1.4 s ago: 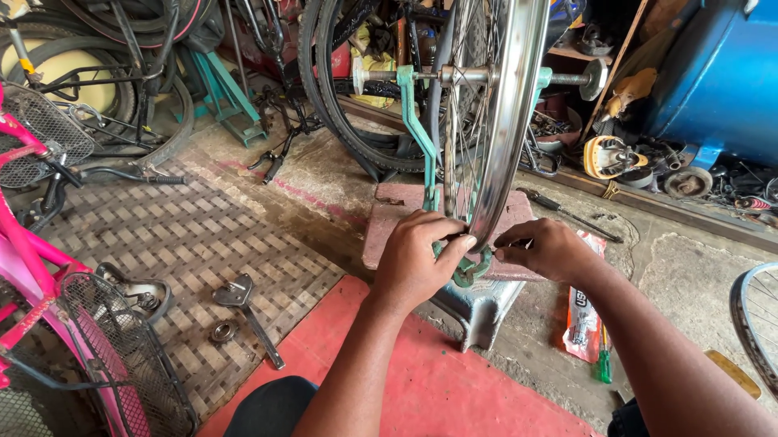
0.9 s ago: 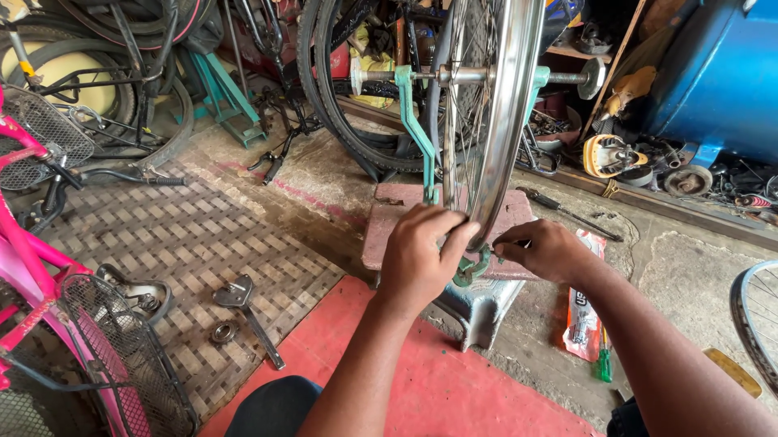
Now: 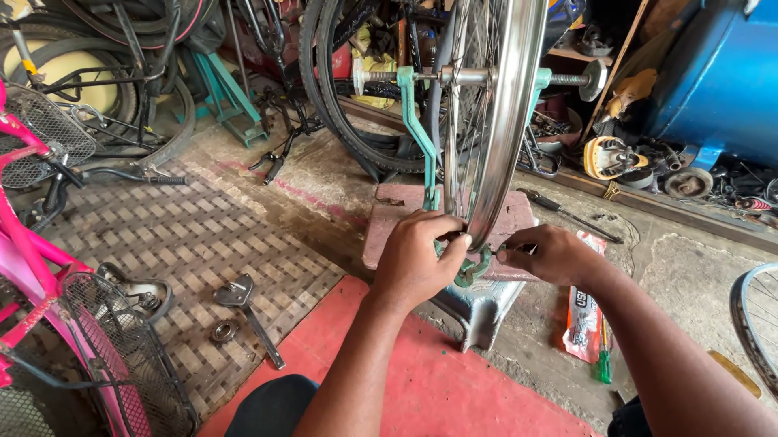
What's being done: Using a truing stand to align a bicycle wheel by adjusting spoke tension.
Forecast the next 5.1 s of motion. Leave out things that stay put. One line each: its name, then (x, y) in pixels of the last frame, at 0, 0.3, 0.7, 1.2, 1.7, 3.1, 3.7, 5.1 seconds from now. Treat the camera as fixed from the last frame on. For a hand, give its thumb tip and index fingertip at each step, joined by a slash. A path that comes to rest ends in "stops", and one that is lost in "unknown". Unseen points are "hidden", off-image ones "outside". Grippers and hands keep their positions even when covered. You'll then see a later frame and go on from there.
silver spoked bicycle wheel: (489, 91) (488, 91) (490, 91) (491, 97) (473, 99) (472, 103) stops
small metal spoke wrench: hidden (516, 271) (515, 268) (493, 244) (472, 220) (467, 234) hidden hidden
left hand: (463, 236)/(462, 230) (463, 236)/(461, 230) (465, 235)/(460, 236) (459, 254)/(452, 220) (463, 262)/(449, 246) (460, 263)/(451, 255) stops
right hand: (500, 258)/(507, 253) (497, 246)/(507, 268) (498, 249)/(510, 269) (516, 219)/(509, 208) (485, 228)/(474, 217) (462, 216)/(470, 224) (451, 230)/(494, 239) (458, 230)/(508, 242)

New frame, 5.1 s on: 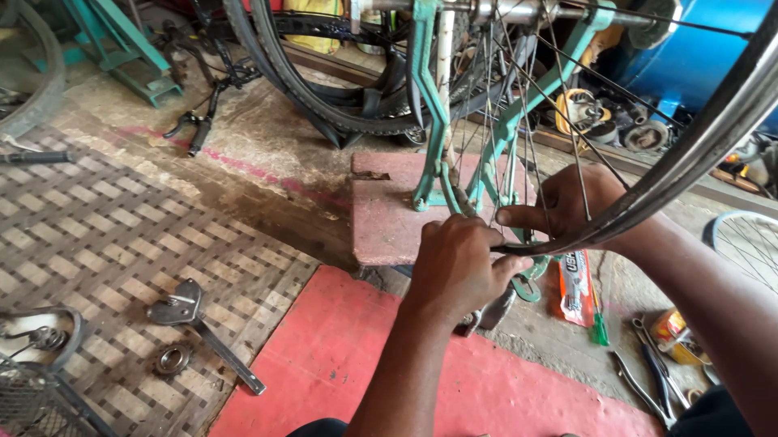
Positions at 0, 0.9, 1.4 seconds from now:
small metal spoke wrench: hidden (533, 212) (504, 221)
right hand: (506, 218)/(567, 230) (542, 232)/(533, 202) (514, 225)/(496, 206)

